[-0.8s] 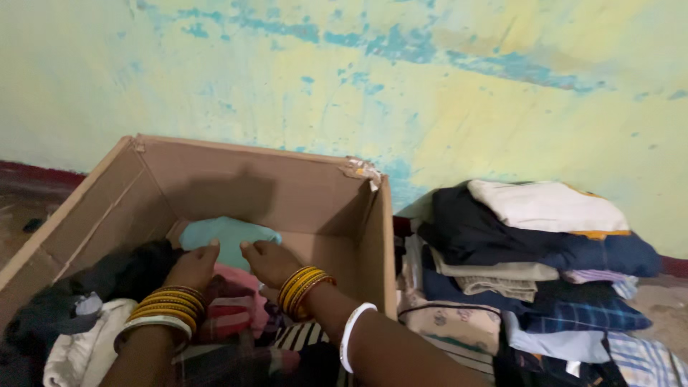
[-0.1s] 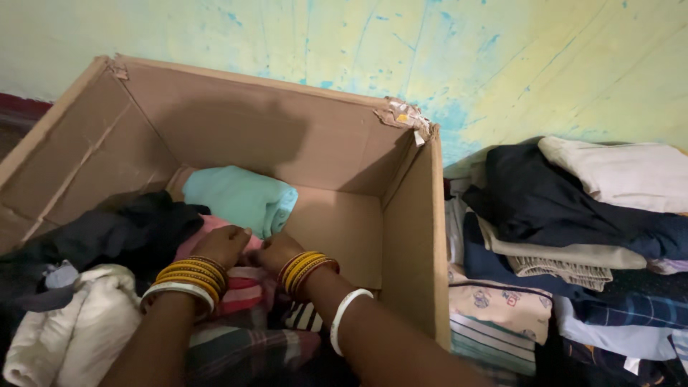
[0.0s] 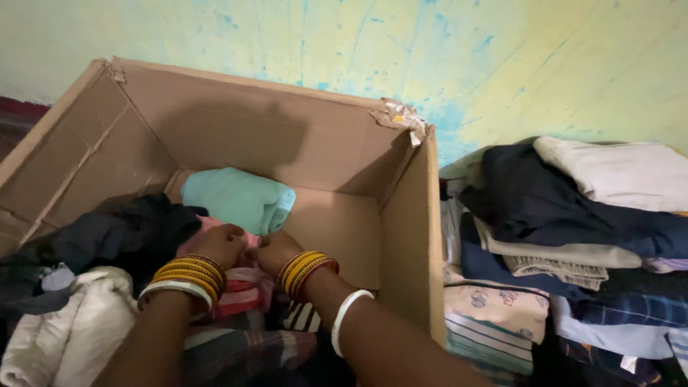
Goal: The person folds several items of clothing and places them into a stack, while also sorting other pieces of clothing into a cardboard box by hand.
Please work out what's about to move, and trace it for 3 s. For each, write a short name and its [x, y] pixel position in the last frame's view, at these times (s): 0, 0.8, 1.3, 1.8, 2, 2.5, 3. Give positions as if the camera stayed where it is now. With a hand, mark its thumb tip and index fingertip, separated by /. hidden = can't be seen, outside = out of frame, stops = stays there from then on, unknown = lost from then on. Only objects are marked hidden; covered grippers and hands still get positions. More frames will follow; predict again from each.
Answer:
pink cloth: [226, 241] [489, 212] outside outside outside outside outside
left hand: [243, 237]/[241, 236] [519, 209]/outside outside outside outside outside outside
right hand: [245, 252]/[258, 259] [439, 15]/[412, 53] unknown

